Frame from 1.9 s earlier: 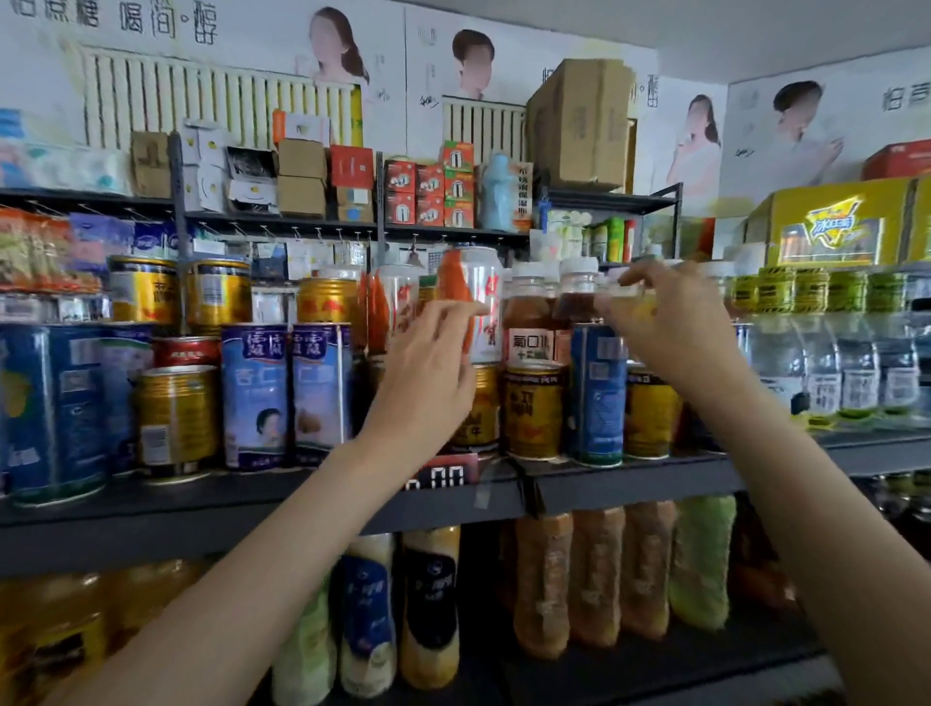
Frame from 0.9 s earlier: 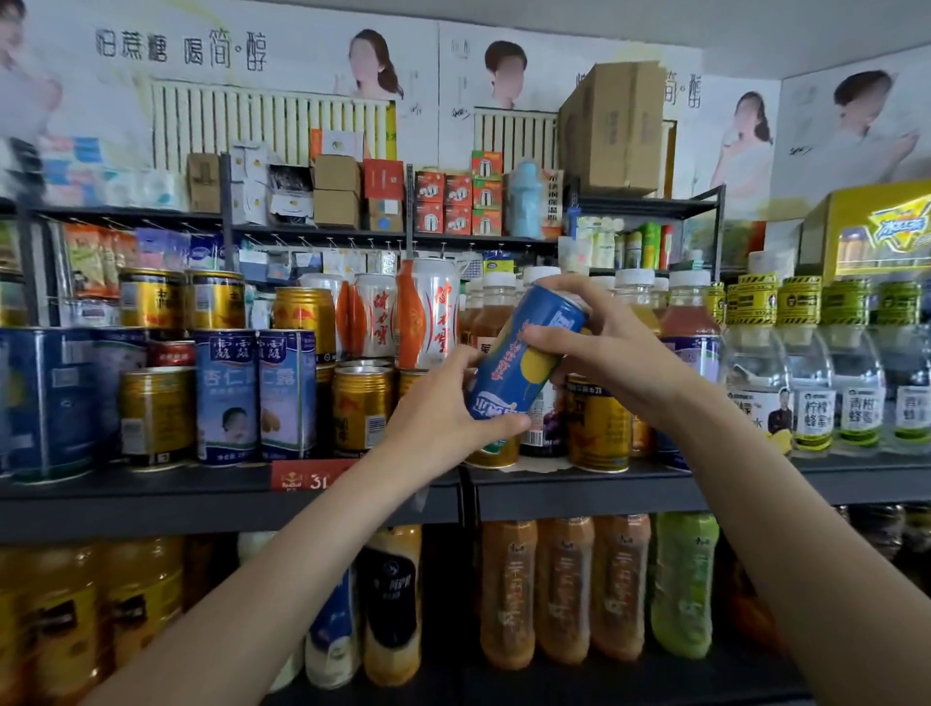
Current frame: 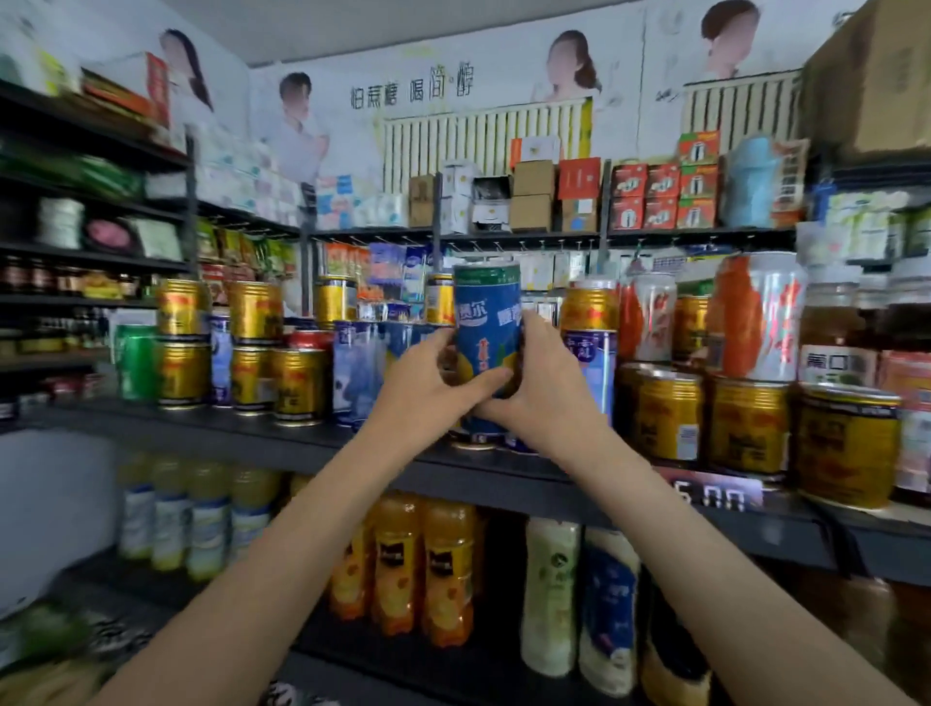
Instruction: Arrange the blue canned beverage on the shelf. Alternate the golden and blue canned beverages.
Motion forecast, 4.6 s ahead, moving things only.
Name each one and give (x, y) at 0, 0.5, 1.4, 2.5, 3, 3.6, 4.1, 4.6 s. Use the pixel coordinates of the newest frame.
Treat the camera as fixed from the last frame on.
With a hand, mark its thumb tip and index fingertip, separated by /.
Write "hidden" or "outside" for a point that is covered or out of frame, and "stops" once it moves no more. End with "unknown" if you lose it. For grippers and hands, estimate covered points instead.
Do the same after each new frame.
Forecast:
blue mango juice can: (487, 346) (302, 378) (324, 376) stops
gold Red Bull can: (847, 444) hidden hidden outside outside (847, 451) (840, 452) (844, 460)
left hand: (512, 367)/(486, 331) (322, 390)/(304, 377) (587, 375)/(587, 330) outside/(888, 314) outside (924, 422)/(874, 405) (909, 410)/(857, 388) (928, 404)/(844, 381)
right hand: (459, 393)/(490, 309) (354, 351)/(361, 317) (708, 361)/(715, 335) outside outside outside outside outside

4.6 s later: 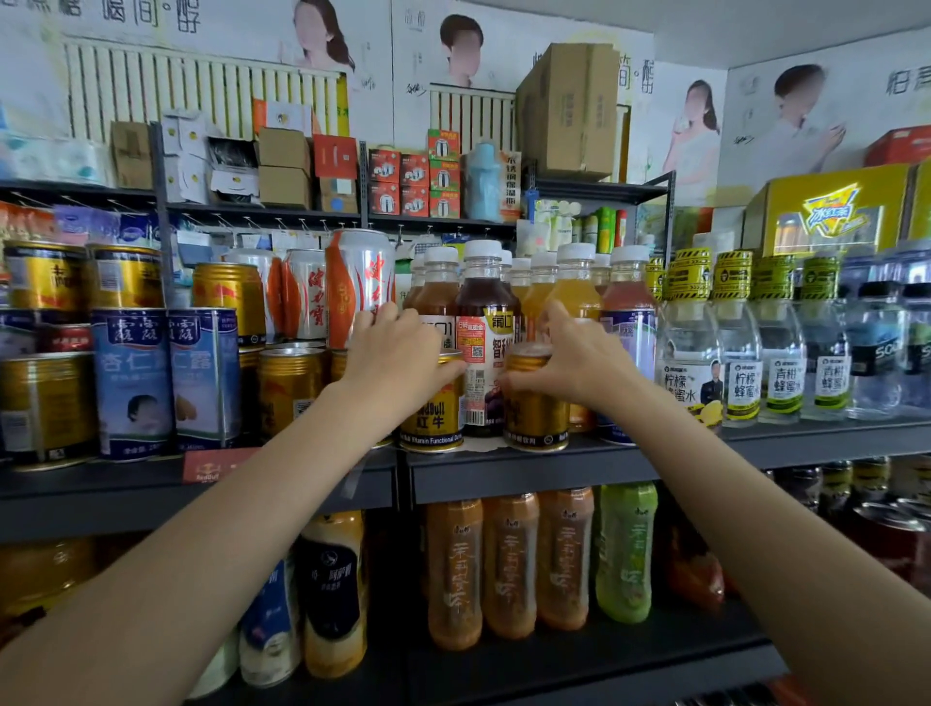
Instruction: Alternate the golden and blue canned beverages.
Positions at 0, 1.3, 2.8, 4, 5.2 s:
blue almond milk can: (628, 360) (595, 319) (219, 327) (167, 399) (176, 395)
orange and white can: (359, 284) (359, 284) (359, 284) (359, 284) (341, 215)
left hand: (471, 357)/(435, 344) (598, 307)/(550, 250) (185, 323)/(178, 294) (103, 321)/(120, 272) (226, 253)/(245, 251)
right hand: (492, 372)/(535, 322) (593, 367)/(626, 292) (158, 265)/(223, 233) (116, 360)/(155, 310) (308, 209)/(369, 148)

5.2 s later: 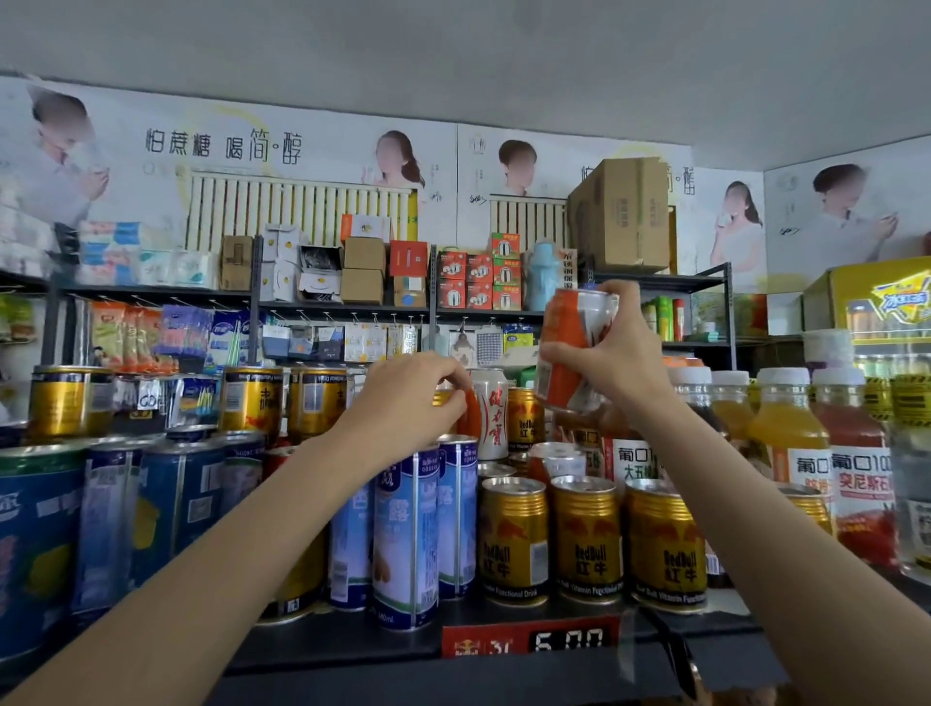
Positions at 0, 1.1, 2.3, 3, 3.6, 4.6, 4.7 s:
orange and white can: (576, 349) (527, 409) hidden (520, 418) (520, 418) hidden hidden
orange and white can: (556, 463) (556, 463) (546, 388) (549, 455) stops
gold Red Bull can: (430, 413) (430, 413) (430, 413) (430, 413) (430, 413) (503, 389) (497, 402)
left hand: (469, 387)/(477, 383) (477, 397)/(482, 400) (552, 349)/(519, 305) (453, 394)/(471, 388) (398, 366)/(420, 365) (446, 424)/(460, 428) (445, 425)/(459, 438)
right hand: (539, 342)/(593, 284) (522, 391)/(541, 361) (513, 382)/(554, 321) (536, 475)/(562, 454) (430, 383)/(458, 379) (485, 359)/(516, 344) (480, 376)/(509, 362)

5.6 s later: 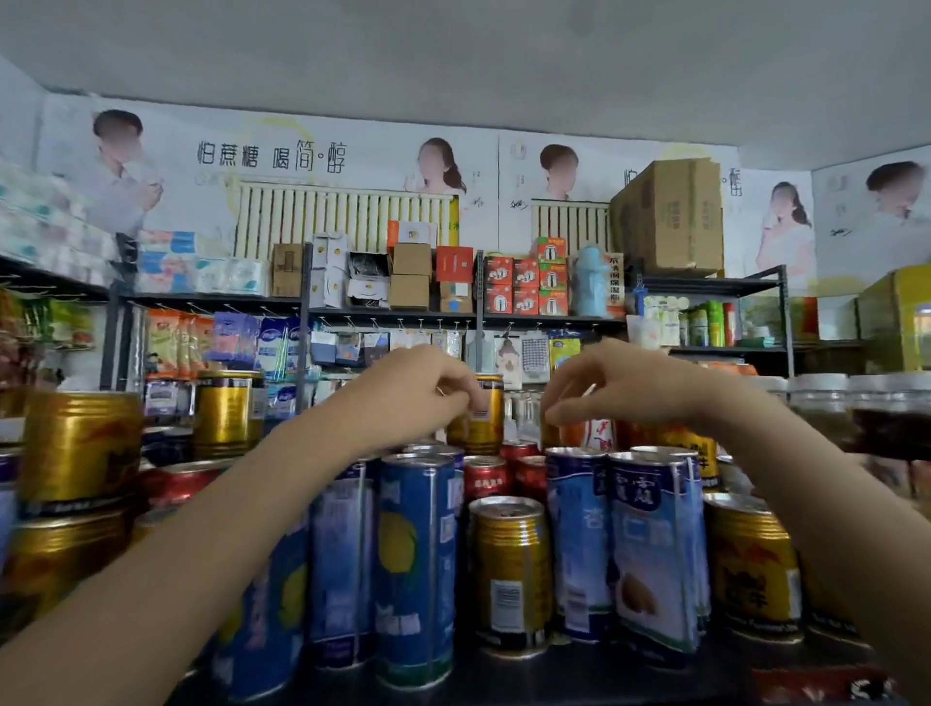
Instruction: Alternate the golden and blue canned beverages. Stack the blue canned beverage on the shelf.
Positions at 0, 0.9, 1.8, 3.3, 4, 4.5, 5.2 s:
blue mango juice can: (265, 611) (265, 611) (265, 611) (205, 581) (182, 591) (182, 591) (143, 600)
blue almond milk can: (342, 568) (342, 568) (342, 568) (318, 519) (282, 368) (321, 496) (323, 531)
left hand: (474, 397)/(497, 414) (462, 377)/(482, 390) (368, 446)/(388, 453) (266, 484)/(270, 474) (232, 311)/(250, 315) (303, 422)/(332, 384) (270, 513)/(267, 435)
right hand: (538, 414)/(538, 411) (506, 434)/(498, 407) (432, 435)/(421, 444) (304, 483)/(292, 413) (312, 499)/(304, 310) (280, 450)/(339, 382) (271, 489)/(317, 421)

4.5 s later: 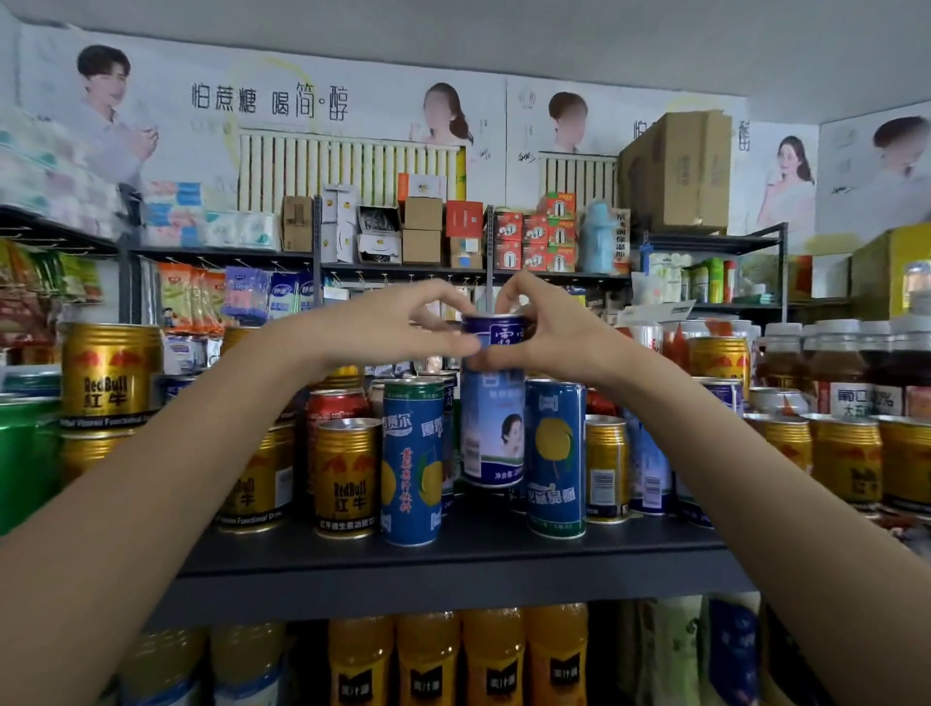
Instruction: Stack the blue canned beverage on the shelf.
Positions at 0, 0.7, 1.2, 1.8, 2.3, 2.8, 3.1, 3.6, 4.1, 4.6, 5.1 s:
blue mango juice can: (412, 461) (411, 459) (264, 458) (278, 398) stops
blue almond milk can: (493, 400) (482, 430) (439, 460) (434, 448) (355, 404) (366, 413) (449, 462) (433, 457) (449, 460) stops
blue almond milk can: (511, 455) (511, 455) (511, 455) (511, 455) (511, 455) (511, 455) (510, 451) (497, 388) (465, 246) (498, 341) (489, 432)
blue almond milk can: (496, 442) (496, 442) (496, 442) (496, 442) (496, 442) (496, 442) (496, 442) (496, 442) (496, 442) (496, 442) (522, 424)
left hand: (491, 345)/(488, 319) (439, 417)/(415, 363) (314, 416)/(288, 373) (347, 414)/(308, 332) (395, 369)/(357, 305) (416, 378)/(373, 318) (496, 422)/(445, 369) (474, 417)/(422, 354) (434, 213)/(440, 237) (523, 296)/(500, 266) (513, 390)/(469, 364)
right hand: (462, 368)/(492, 318) (446, 399)/(467, 350) (395, 424)/(418, 369) (396, 410)/(441, 367) (422, 360)/(443, 341) (435, 369)/(465, 360) (489, 391)/(531, 377) (483, 326)/(509, 299) (519, 248)/(544, 231) (503, 369)/(505, 365) (494, 379)/(500, 375)

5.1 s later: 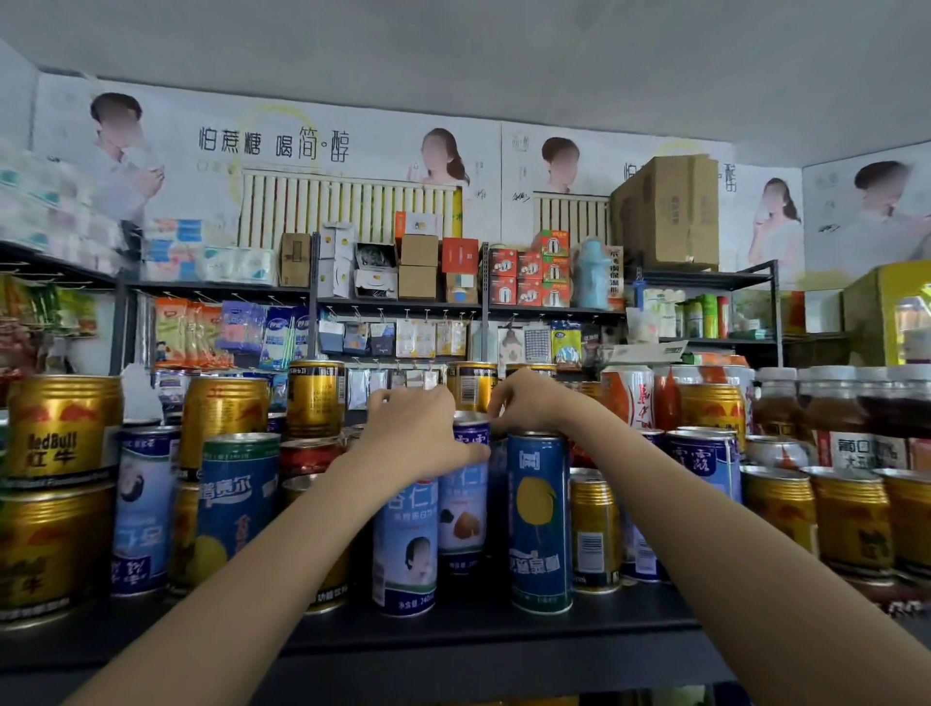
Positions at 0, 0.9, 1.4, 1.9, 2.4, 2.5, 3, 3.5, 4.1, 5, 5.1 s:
blue almond milk can: (463, 495) (463, 538) stops
blue almond milk can: (498, 488) (538, 274) (484, 377) (467, 445) (504, 496) (512, 501) (509, 512) stops
blue mango juice can: (540, 521) (540, 521) (540, 521) (505, 507) hidden hidden hidden hidden hidden hidden hidden
left hand: (494, 442)/(449, 413) (498, 306)/(483, 308) (516, 289)/(492, 301) (503, 380)/(474, 348) (547, 444)/(509, 412) (552, 451)/(518, 425) (546, 468)/(497, 433) (544, 467)/(478, 442) (530, 466)/(510, 437) (485, 428)/(493, 400) (448, 408)/(459, 381)
right hand: (477, 427)/(483, 423) (583, 235)/(617, 226) (541, 465)/(514, 408) (492, 473)/(481, 421) (623, 389)/(580, 393) (624, 397)/(583, 401) (585, 481)/(575, 472) (580, 473)/(571, 473) (597, 475)/(582, 477) (613, 419)/(600, 421) (576, 398)/(563, 402)

